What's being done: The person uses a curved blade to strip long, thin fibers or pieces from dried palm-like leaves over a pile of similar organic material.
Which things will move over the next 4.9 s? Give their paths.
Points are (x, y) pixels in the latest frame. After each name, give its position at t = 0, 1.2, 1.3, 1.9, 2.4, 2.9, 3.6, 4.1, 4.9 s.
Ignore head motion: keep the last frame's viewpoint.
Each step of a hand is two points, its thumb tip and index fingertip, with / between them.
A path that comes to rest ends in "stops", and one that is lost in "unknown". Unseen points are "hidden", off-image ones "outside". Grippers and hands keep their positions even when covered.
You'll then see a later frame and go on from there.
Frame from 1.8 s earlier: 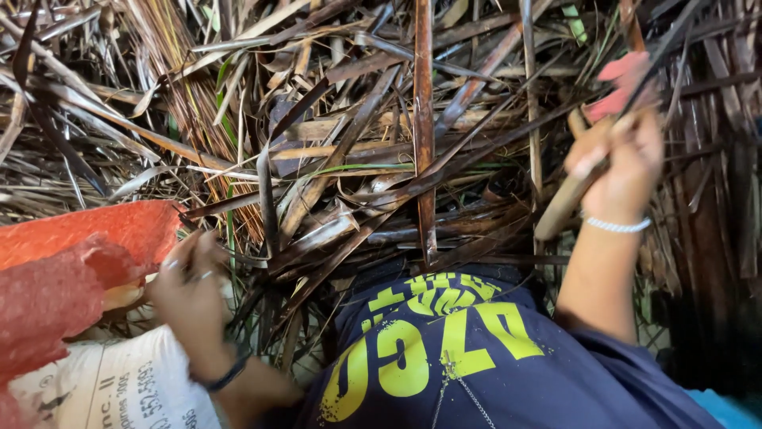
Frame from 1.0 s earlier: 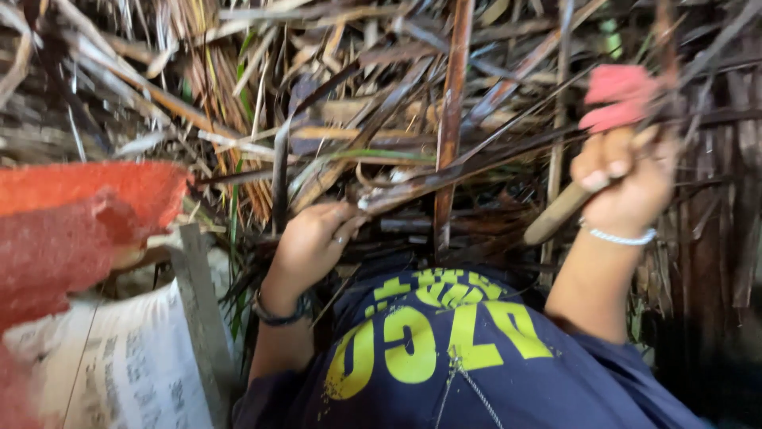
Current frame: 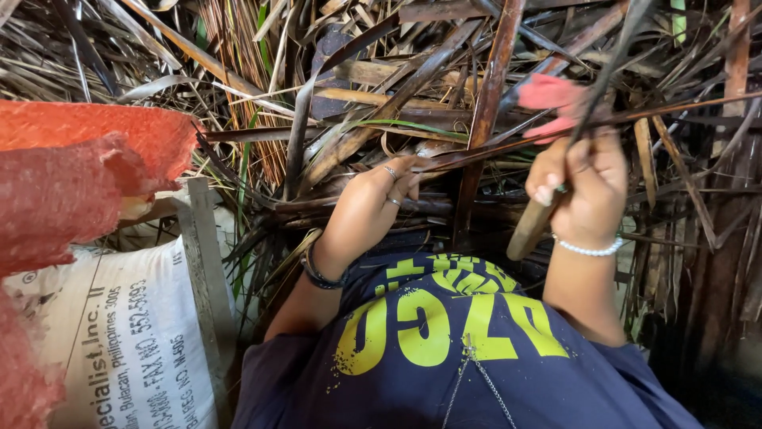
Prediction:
curved knife with wooden handle: (577, 133) (562, 134) (549, 144) (455, 193) (470, 186) (488, 166) (533, 136) (547, 145) (607, 147)
thin palm leaf midrib: (548, 138) (550, 132) (551, 127) (550, 126) (540, 129) (528, 125) (527, 126) (548, 133) (523, 144)
left hand: (412, 173)/(422, 171) (432, 198)/(436, 224) (428, 198)/(434, 222) (441, 195)/(441, 222) (421, 206)/(419, 224) (412, 219)/(407, 245) (383, 204)/(389, 182) (429, 200)/(434, 216) (353, 199)/(362, 202)
right hand: (586, 141)/(576, 146) (553, 147)/(547, 172) (548, 154)/(542, 168) (471, 212)/(452, 203) (482, 212)/(469, 204) (503, 189)/(476, 166) (530, 159)/(520, 131) (548, 162)/(533, 140) (601, 159)/(587, 156)

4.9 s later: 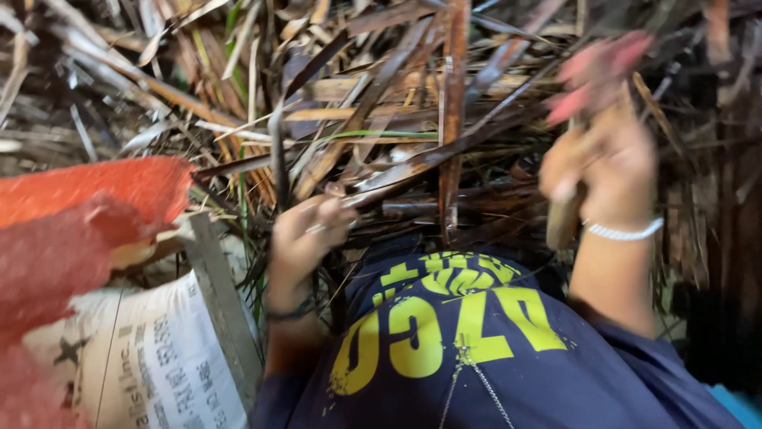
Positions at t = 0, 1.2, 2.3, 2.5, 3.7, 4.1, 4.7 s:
curved knife with wooden handle: (580, 125) (434, 189) (428, 202) (435, 195) (472, 157) (525, 130) (580, 116)
thin palm leaf midrib: (500, 133) (514, 153) (499, 137) (499, 136) (502, 130) (490, 137) (468, 149)
left hand: (340, 215)/(350, 216) (400, 201)/(409, 217) (374, 211)/(380, 237) (377, 210)/(384, 238) (369, 218)/(375, 224) (347, 225)/(357, 251) (326, 237)/(332, 267)
right hand: (574, 139)/(562, 138) (452, 203)/(434, 203) (452, 211)/(424, 187) (459, 205)/(437, 190) (486, 179)/(465, 155) (531, 145)/(509, 134) (577, 123)/(569, 99)

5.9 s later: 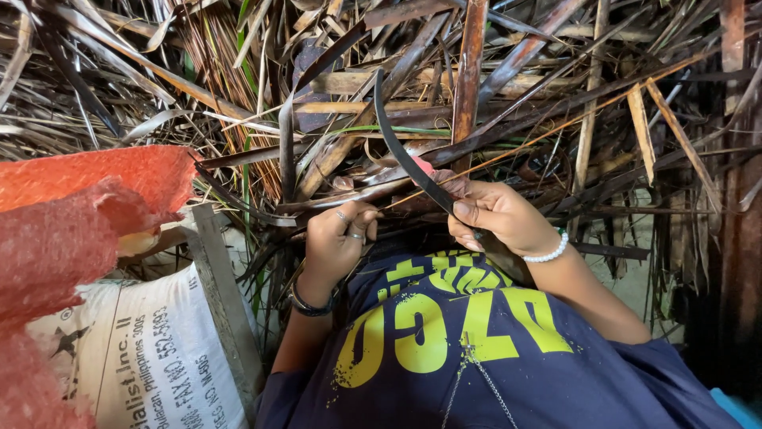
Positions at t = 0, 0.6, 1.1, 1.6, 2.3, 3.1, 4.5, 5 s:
curved knife with wooden handle: (441, 195) (511, 145) (556, 128) (488, 163) (518, 137) (476, 165) (519, 140) (514, 148)
thin palm leaf midrib: (512, 151) (476, 149) (475, 146) (506, 139) (491, 140) (476, 150) (467, 160) (473, 158)
left hand: (375, 209)/(382, 220) (313, 219)/(325, 228) (310, 233)/(317, 229) (404, 202)/(405, 209) (381, 213)/(384, 214) (373, 222)/(377, 231) (349, 245)/(351, 263) (354, 246)/(360, 257)
right hand: (455, 206)/(433, 194) (519, 161)/(498, 137) (556, 144)/(541, 125) (501, 178)/(484, 178) (525, 154)/(504, 148) (498, 169)/(478, 167) (521, 159)/(505, 157) (516, 162)/(497, 122)

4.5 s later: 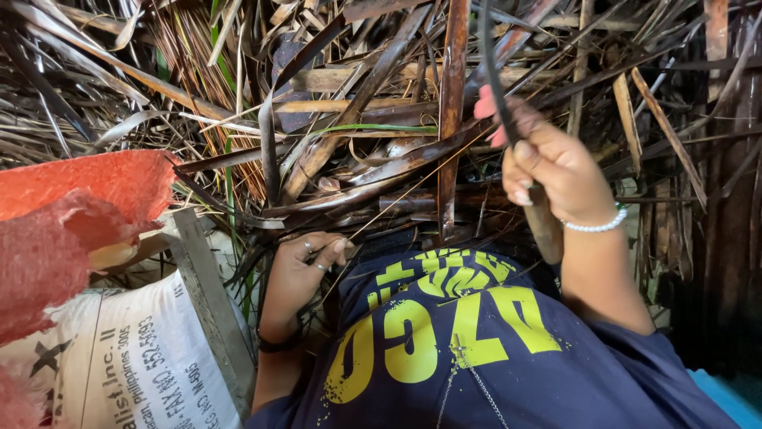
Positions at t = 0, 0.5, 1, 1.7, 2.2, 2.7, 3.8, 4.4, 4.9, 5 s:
curved knife with wooden handle: (510, 131) (504, 139) (532, 128) (494, 150) (493, 151) (525, 133) (596, 112) (505, 149) (539, 126) (566, 116)
thin palm leaf midrib: (458, 153) (464, 151) (463, 160) (475, 157) (469, 166) (469, 164) (467, 169) (463, 168) (458, 172) (459, 175)
left hand: (341, 242)/(344, 261) (346, 244)/(353, 255) (349, 246)/(356, 255) (387, 227)/(399, 241) (382, 233)/(390, 249) (363, 242)/(373, 259) (323, 271)/(331, 291) (345, 262)/(354, 267) (334, 271)/(343, 285) (325, 277)/(333, 297)
right hand: (512, 150)/(496, 148) (507, 154)/(487, 114) (534, 145)/(514, 110) (508, 165)/(485, 154) (514, 162)/(488, 144) (534, 147)/(519, 140) (594, 116)/(576, 73) (519, 161)/(495, 140) (544, 139)/(519, 130) (566, 129)/(551, 139)

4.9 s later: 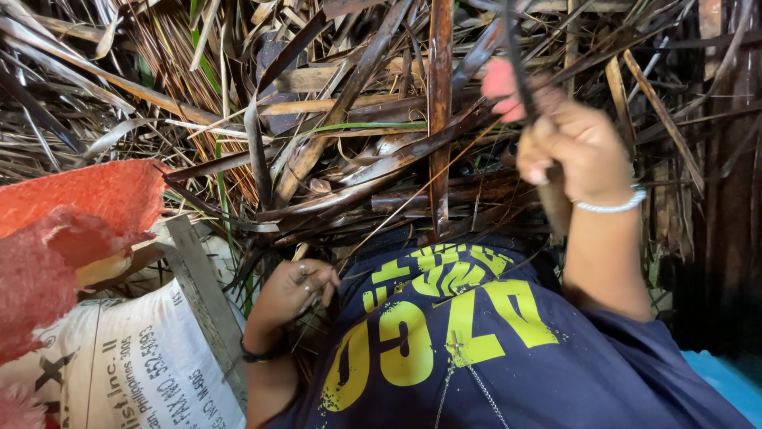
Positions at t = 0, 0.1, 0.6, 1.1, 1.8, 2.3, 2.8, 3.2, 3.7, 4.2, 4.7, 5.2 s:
curved knife with wooden handle: (530, 113) (557, 101) (523, 126) (478, 147) (547, 105) (633, 84) (594, 116) (460, 187) (459, 155) (507, 119) (462, 163) (574, 87)
thin palm leaf midrib: (450, 164) (451, 167) (453, 168) (447, 174) (453, 170) (465, 174) (372, 216) (221, 283) (531, 130) (450, 165) (443, 167) (432, 171)
left hand: (331, 270)/(340, 283) (322, 276)/(331, 296) (333, 269)/(339, 292) (337, 267)/(342, 289) (314, 290)/(319, 310) (306, 295)/(311, 313) (86, 288)/(15, 264) (305, 258)/(286, 271) (413, 251)/(410, 227) (391, 217)/(402, 201) (407, 195)/(425, 208) (398, 217)/(404, 237)
right hand: (535, 127)/(509, 118) (557, 114)/(542, 126) (529, 143)/(510, 141) (496, 164)/(460, 144) (553, 117)/(525, 102) (636, 69)/(634, 52) (613, 109)/(605, 128) (496, 215)/(440, 143) (474, 167)/(441, 163) (512, 140)/(488, 119) (473, 178)/(450, 148) (564, 99)/(552, 94)

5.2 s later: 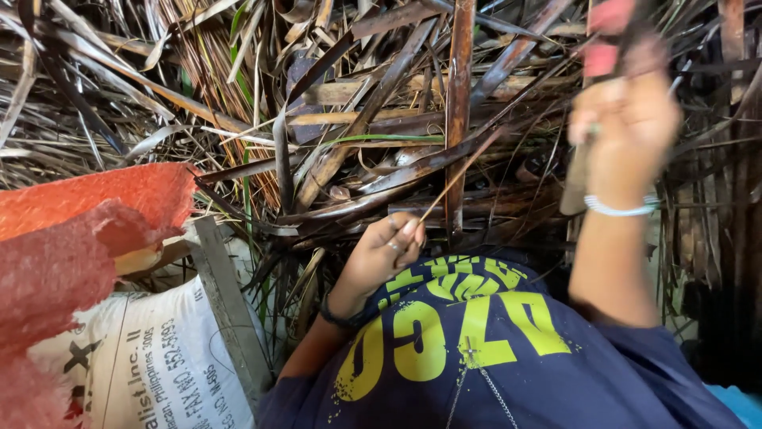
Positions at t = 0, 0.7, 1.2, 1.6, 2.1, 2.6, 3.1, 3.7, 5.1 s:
curved knife with wooden handle: (601, 101) (460, 191) (503, 156) (629, 111) (613, 100) (595, 103) (602, 102) (606, 102) (416, 132)
thin palm leaf midrib: (452, 181) (457, 188) (449, 201) (435, 186) (236, 291) (232, 177) (229, 113) hidden hidden
reddish-brown dried palm leaf: (458, 101) (458, 101) (458, 101) (458, 101) (458, 101) (458, 101) (458, 101) (458, 101) (254, 90)
left hand: (416, 225)/(420, 246) (424, 222)/(439, 228) (421, 241)/(424, 249) (399, 245)/(396, 255) outside/(31, 265) (91, 100)/(71, 82) (205, 104)/(204, 89) (453, 207)/(432, 206) (246, 167)/(253, 155)
right hand: (590, 114)/(578, 108) (483, 197)/(459, 186) (504, 178)/(492, 179) (640, 76)/(640, 44) (614, 97)/(623, 58) (592, 105)/(598, 82) (597, 106)/(606, 91) (609, 101)/(614, 63) (439, 151)/(418, 127)

